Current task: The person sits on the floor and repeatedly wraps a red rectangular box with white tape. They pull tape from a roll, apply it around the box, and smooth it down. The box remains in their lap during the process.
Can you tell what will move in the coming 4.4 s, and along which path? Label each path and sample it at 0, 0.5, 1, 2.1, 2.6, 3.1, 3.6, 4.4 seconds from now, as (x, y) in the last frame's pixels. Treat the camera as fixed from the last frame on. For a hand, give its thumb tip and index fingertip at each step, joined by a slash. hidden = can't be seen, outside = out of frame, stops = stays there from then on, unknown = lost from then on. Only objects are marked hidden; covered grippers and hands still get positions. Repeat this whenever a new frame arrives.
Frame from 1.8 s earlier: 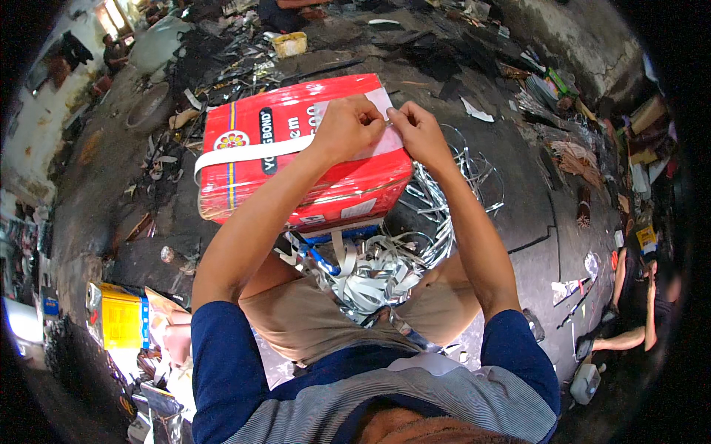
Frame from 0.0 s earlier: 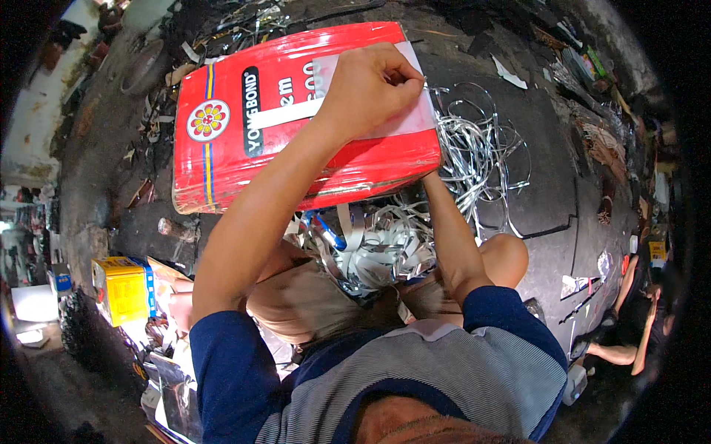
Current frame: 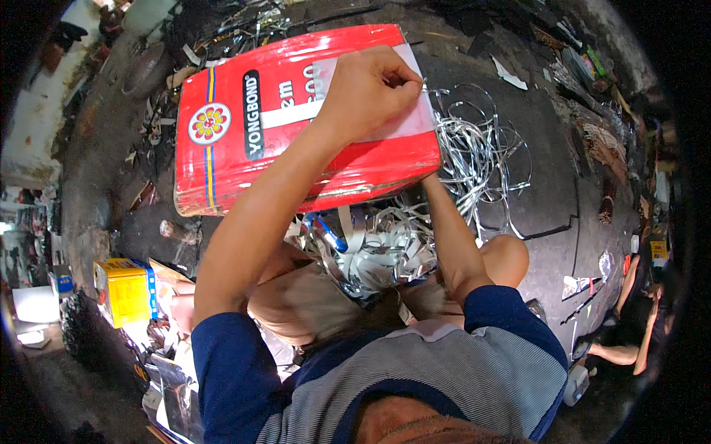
white and silver strip: (425, 88) (424, 112) (419, 138) hidden hidden hidden hidden hidden
white and silver strip: hidden hidden hidden hidden (415, 268) (295, 134) (575, 136) hidden
white and silver strip: hidden hidden hidden hidden hidden hidden (379, 267) (255, 134)
left hand: (416, 86)/(412, 83) (413, 82)/(411, 83) (401, 110)/(412, 90) (405, 122)/(420, 77) (373, 266)/(376, 267) (200, 198)/(195, 204) (369, 290)/(375, 262) (174, 175)/(172, 169)
right hand: (405, 136)/(406, 139) (411, 178)/(417, 178) (415, 179)/(420, 184) (370, 231)/(378, 225) (458, 284)/(448, 256) (393, 103)/(402, 100) unknown

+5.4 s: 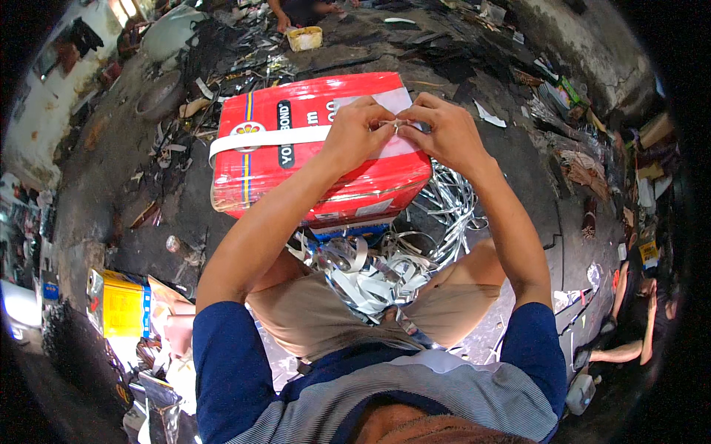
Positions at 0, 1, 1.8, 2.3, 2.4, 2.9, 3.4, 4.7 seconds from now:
white and silver strip: (283, 137) (283, 136) (287, 143) (290, 140) (288, 141) (303, 151) (395, 156) (404, 185)
left hand: (392, 127)/(390, 122) (385, 127)/(383, 126) (404, 125)/(401, 122) (409, 120)/(408, 118) (407, 121)/(406, 119) (406, 121)/(406, 119) (405, 124)/(407, 121) (406, 160)/(414, 124)
right hand: (405, 130)/(405, 117) (401, 124)/(409, 117) (414, 114)/(417, 130) (416, 81)/(414, 101) (408, 84)/(410, 100) (400, 139)/(394, 148) (398, 193)/(398, 196) (428, 212)/(429, 214)

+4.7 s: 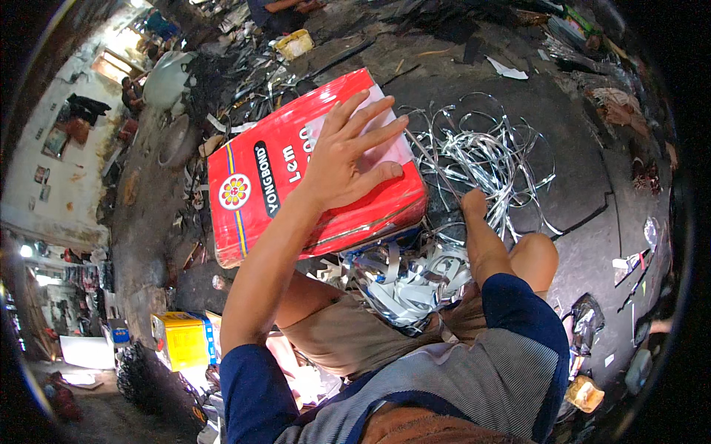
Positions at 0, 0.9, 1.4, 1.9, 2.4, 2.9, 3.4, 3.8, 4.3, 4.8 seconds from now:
white and silver strip: hidden hidden (372, 265) (271, 187) (274, 190) (269, 192) (274, 183) (275, 186) (274, 185) (284, 183)
left hand: (402, 172)/(401, 124) (430, 256)/(442, 221) (316, 294)/(319, 283) (198, 193)/(188, 185) (381, 139)/(375, 129) (384, 147)/(378, 138) (384, 140)/(380, 139) (380, 137)/(375, 135) (394, 129)/(391, 127) (396, 125)/(394, 125)
right hand: (469, 194)/(471, 195) (398, 283)/(398, 277) (473, 245)/(471, 205) (368, 141)/(374, 132) (394, 134)/(391, 119) (400, 146)/(395, 133) (401, 128)/(403, 121) (399, 125)/(401, 118) (403, 111)/(417, 126) (412, 79)/(409, 110)

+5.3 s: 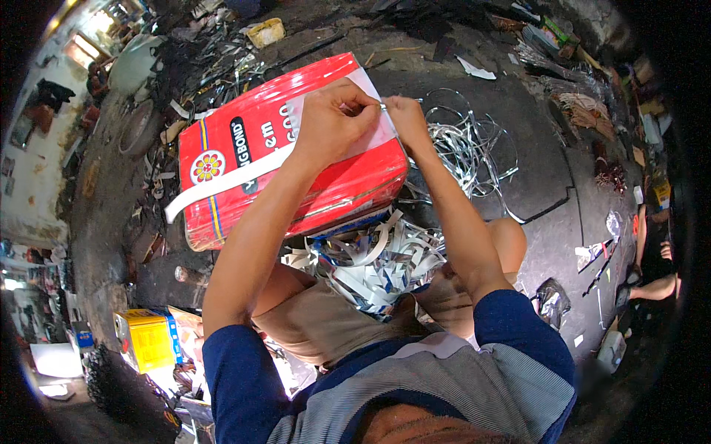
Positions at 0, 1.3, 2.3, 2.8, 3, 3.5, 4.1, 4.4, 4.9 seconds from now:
white and silver strip: (272, 162) (380, 153) (395, 161) hidden hidden hidden hidden hidden hidden
white and silver strip: hidden hidden hidden hidden hidden (407, 304) (269, 179) (259, 159) (250, 164)
left hand: (373, 109)/(371, 108) (365, 115)/(369, 112) (382, 155)/(384, 112) (397, 160)/(394, 96) (390, 156)/(388, 94) (401, 267)/(405, 235) (175, 213)/(175, 217) (218, 134)/(206, 107) (362, 124)/(355, 113)
right hand: (379, 99)/(378, 110) (401, 186)/(404, 187) (436, 183)/(437, 184) (412, 192)/(417, 196) (376, 225)/(381, 224) (367, 274)/(363, 269) (370, 152)/(376, 153) (350, 120)/(348, 103) (376, 120)/(375, 110)

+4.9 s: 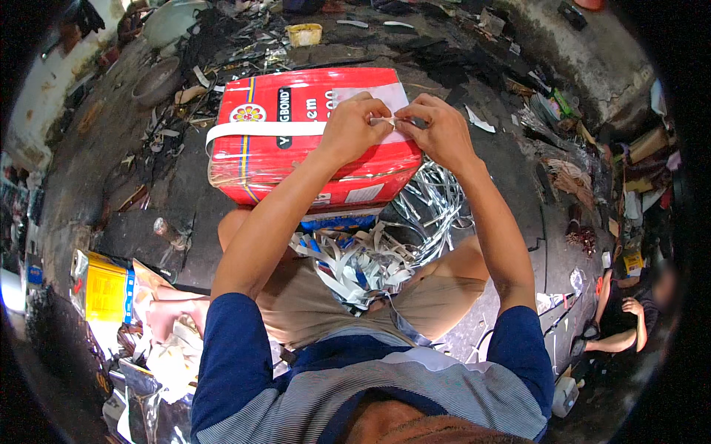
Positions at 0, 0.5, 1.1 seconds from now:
left hand: (389, 126)/(385, 117) (390, 133)/(385, 121) (388, 132)/(387, 131)

